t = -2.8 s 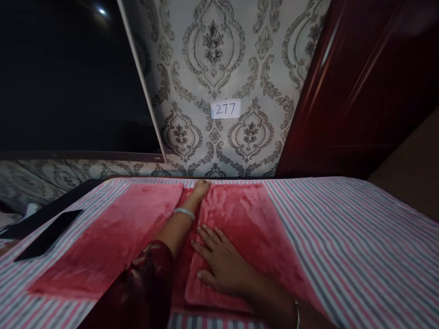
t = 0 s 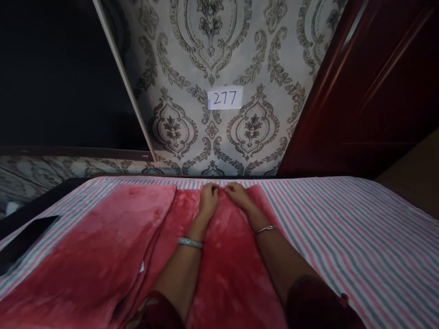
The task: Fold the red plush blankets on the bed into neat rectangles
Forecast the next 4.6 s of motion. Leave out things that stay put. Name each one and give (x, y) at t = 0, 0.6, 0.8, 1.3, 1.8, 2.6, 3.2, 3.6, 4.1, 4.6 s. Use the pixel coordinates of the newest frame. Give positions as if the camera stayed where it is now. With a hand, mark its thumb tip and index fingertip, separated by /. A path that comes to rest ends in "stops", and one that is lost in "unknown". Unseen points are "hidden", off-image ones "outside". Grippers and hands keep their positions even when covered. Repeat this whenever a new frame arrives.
left hand: (214, 189)/(219, 185) (219, 191)/(219, 191) stops

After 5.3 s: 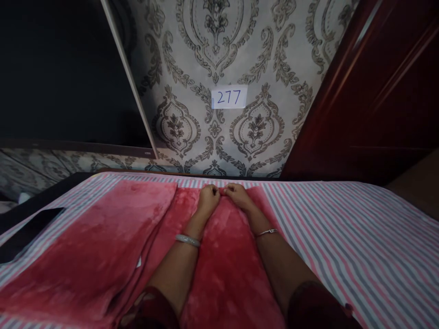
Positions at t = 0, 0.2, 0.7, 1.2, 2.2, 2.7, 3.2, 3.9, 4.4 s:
left hand: (216, 192)/(219, 194) (216, 192)/(219, 193) (217, 192)/(220, 193) (216, 191)/(219, 194) (217, 192)/(219, 194) (214, 190)/(216, 191) (206, 183)/(209, 184) (202, 190)/(205, 184) (214, 189)/(220, 183)
right hand: (224, 191)/(225, 194) (224, 191)/(225, 194) (224, 191)/(225, 194) (224, 191)/(225, 194) (224, 191)/(225, 194) (224, 191)/(225, 194) (228, 186)/(227, 188) (254, 187)/(255, 191) (229, 181)/(224, 179)

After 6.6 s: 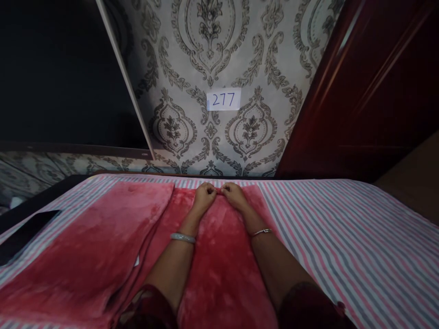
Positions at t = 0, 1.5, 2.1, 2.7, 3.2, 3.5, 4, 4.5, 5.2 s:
left hand: (213, 192)/(216, 194) (212, 192)/(214, 192) (213, 187)/(212, 188) (201, 185)/(203, 180) (199, 188)/(201, 182) (198, 188)/(199, 182) (212, 189)/(215, 188) (214, 191)/(216, 191) (215, 191)/(216, 192)
right hand: (221, 191)/(220, 193) (221, 191)/(221, 193) (222, 189)/(221, 191) (224, 187)/(220, 188) (243, 186)/(243, 189) (245, 183)/(241, 184) (222, 189)/(220, 189) (223, 189)/(220, 192) (221, 190)/(220, 194)

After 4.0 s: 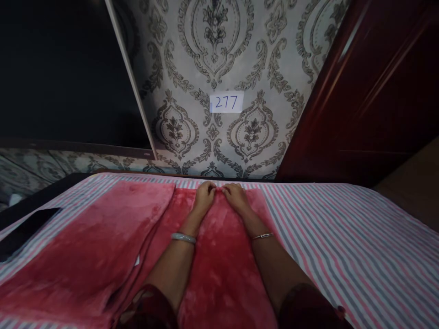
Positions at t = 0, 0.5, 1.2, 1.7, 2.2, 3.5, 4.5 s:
left hand: (213, 190)/(216, 189) (215, 192)/(217, 192) (216, 192)/(217, 194) (215, 192)/(217, 194) (215, 191)/(217, 194) (216, 191)/(218, 193) (202, 188)/(203, 182)
right hand: (223, 190)/(220, 190) (224, 190)/(221, 194) (222, 191)/(221, 195) (222, 192)/(221, 195) (222, 192)/(221, 195) (222, 191)/(221, 195) (247, 187)/(247, 190)

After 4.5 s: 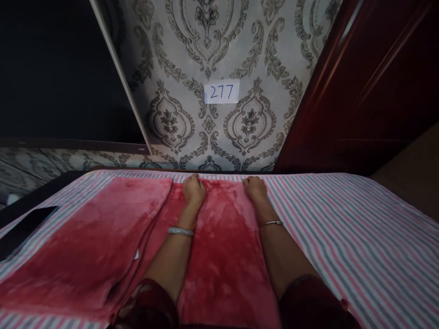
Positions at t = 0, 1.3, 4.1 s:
red plush blanket: (167, 233) (172, 237) (203, 240)
left hand: (200, 182)/(200, 176) (213, 192)/(207, 178) (170, 200)/(166, 196)
right hand: (244, 180)/(244, 182) (238, 198)/(242, 188) (238, 196)/(238, 169)

